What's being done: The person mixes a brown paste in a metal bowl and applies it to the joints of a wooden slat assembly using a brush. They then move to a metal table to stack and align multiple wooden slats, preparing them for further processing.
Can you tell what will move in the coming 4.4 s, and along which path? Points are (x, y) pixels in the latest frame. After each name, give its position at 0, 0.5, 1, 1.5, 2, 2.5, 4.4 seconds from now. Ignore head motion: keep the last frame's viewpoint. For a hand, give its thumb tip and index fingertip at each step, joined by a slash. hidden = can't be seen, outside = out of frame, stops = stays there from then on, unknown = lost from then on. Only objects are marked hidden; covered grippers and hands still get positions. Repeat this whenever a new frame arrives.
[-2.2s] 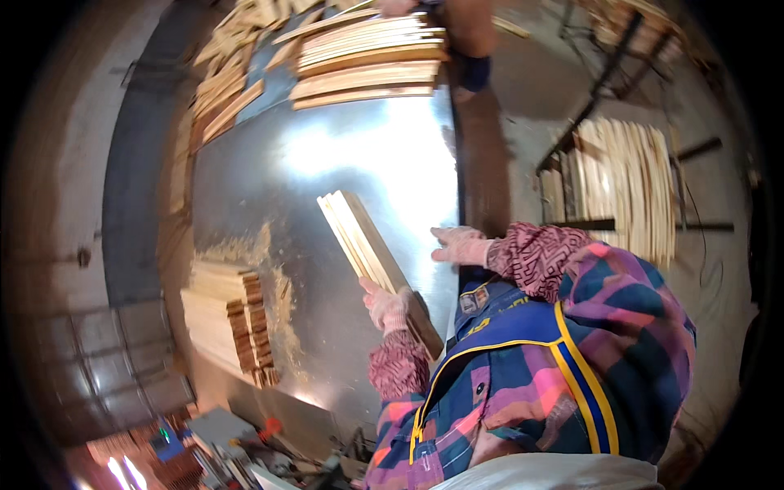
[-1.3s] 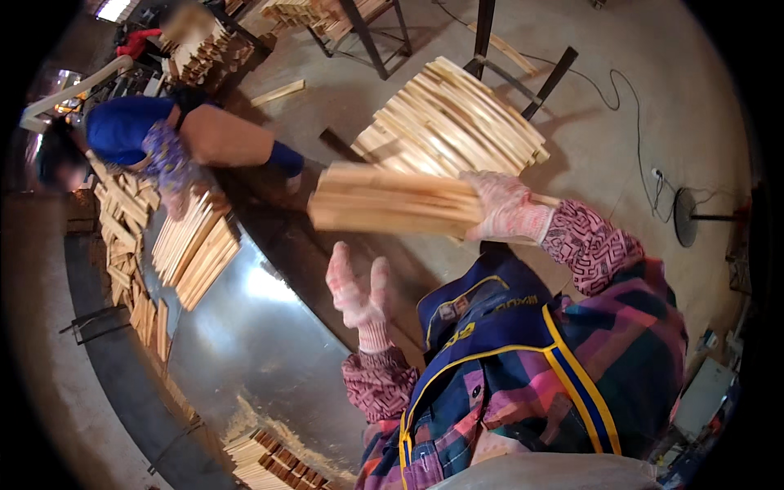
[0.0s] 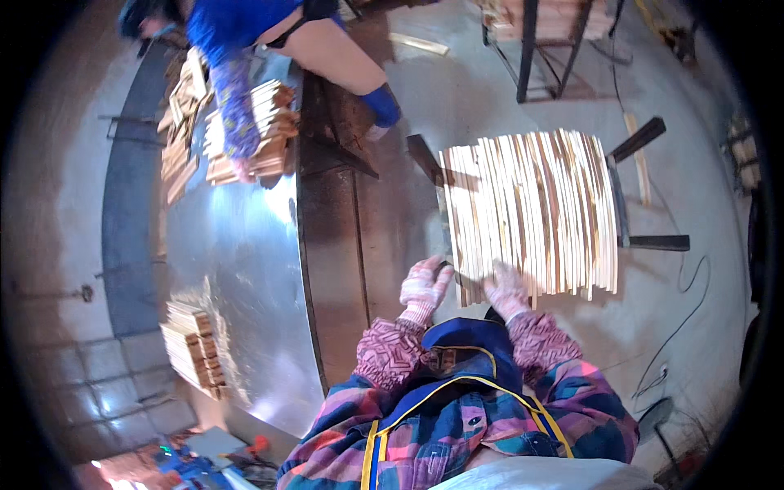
single wooden slat: hidden hidden hidden (253, 152) (261, 201) (341, 185) hidden
left hand: (448, 271)/(436, 257) (358, 331)/(352, 319) (331, 338)/(327, 337) (322, 296)/(316, 298) (298, 238)/(290, 234) (298, 248)/(304, 212) (285, 215)/(279, 215)
right hand: (489, 281)/(501, 260) (446, 334)/(449, 320) (349, 286)/(353, 275) (298, 149)/(288, 133) (290, 215)/(295, 206) (335, 220)/(332, 212) (307, 130)/(311, 124)

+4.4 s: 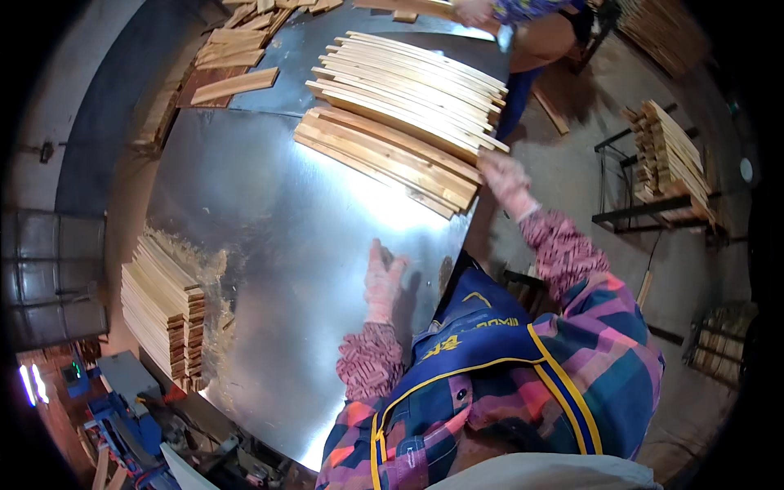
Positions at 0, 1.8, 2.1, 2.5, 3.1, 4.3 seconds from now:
large bundle of wooden slats: (404, 120) (351, 235) (337, 257) (195, 339) (343, 309) (358, 299)
left hand: (407, 263)/(384, 247) (311, 271)/(307, 270) (323, 311)/(331, 309) (211, 422)/(216, 412) (322, 382)/(305, 384) (445, 304)/(427, 301)
right hand: (477, 177)/(477, 168) (363, 164)/(367, 164) (368, 198)/(363, 207) (225, 193)/(217, 196) (398, 260)/(370, 246) (456, 232)/(450, 224)

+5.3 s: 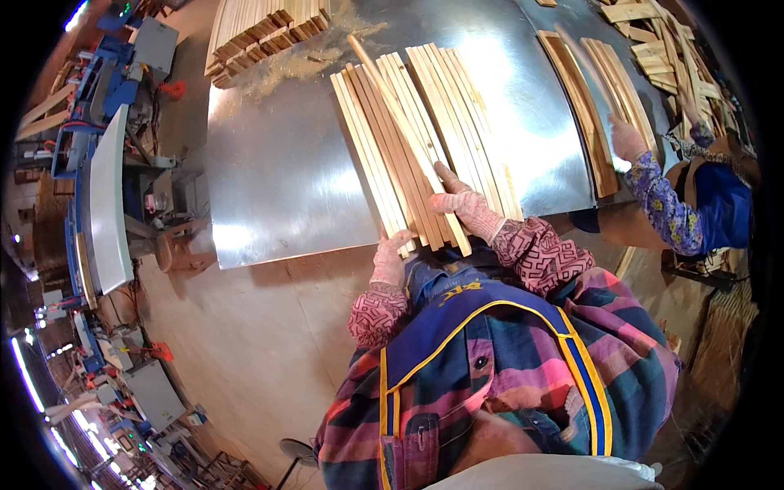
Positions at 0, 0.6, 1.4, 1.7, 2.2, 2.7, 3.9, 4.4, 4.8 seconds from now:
large bundle of wooden slats: (423, 147) (402, 143) (354, 171) (344, 172) (352, 171) stops
thin bunch of wooden slats: (410, 141) (388, 145) (412, 153) (421, 148) (423, 151) (452, 135) (544, 56) (426, 168) (420, 415)
small stack of curved wooden slats: (579, 113) (579, 113) (579, 113) (579, 113) (579, 113) (559, 97) (580, 83) (470, 168) (426, 405)
left hand: (414, 244)/(407, 230) (386, 243)/(385, 230) (309, 256)/(317, 259) (308, 236)/(291, 232) (367, 162)/(359, 144) (466, 179)/(442, 173) (561, 148)/(508, 104) (490, 213)/(418, 198) (446, 397)/(430, 411)
right hand: (432, 201)/(437, 167) (412, 200)/(412, 165) (410, 215)/(430, 178) (430, 199)/(424, 193) (518, 135)/(507, 100) (566, 157)/(584, 125) (560, 128)/(531, 104) (478, 196)/(446, 170) (484, 236)/(460, 212)

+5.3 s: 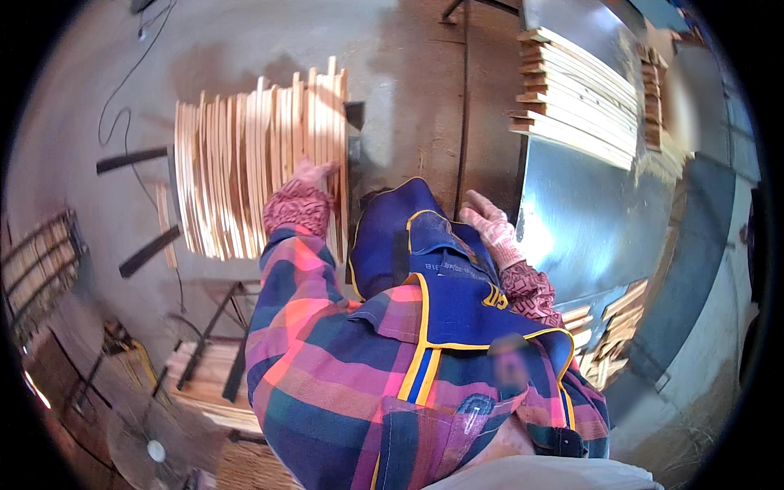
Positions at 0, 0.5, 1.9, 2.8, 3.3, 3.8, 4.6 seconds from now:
medium bundle of wooden slats: (576, 328) (576, 328) (606, 269) (666, 281) (667, 289) (600, 230) (613, 223)
left hand: (338, 189)/(327, 163) (346, 155)/(337, 138) (555, 188)/(538, 187) (592, 228)/(600, 199) (635, 205)/(629, 199) (500, 161)/(504, 155) (475, 176)/(489, 155)
right hand: (466, 216)/(472, 199) (437, 211)/(442, 203) (551, 237)/(530, 247) (598, 252)/(584, 252) (608, 249)/(615, 250) (496, 242)/(508, 228) (534, 199)/(505, 216)

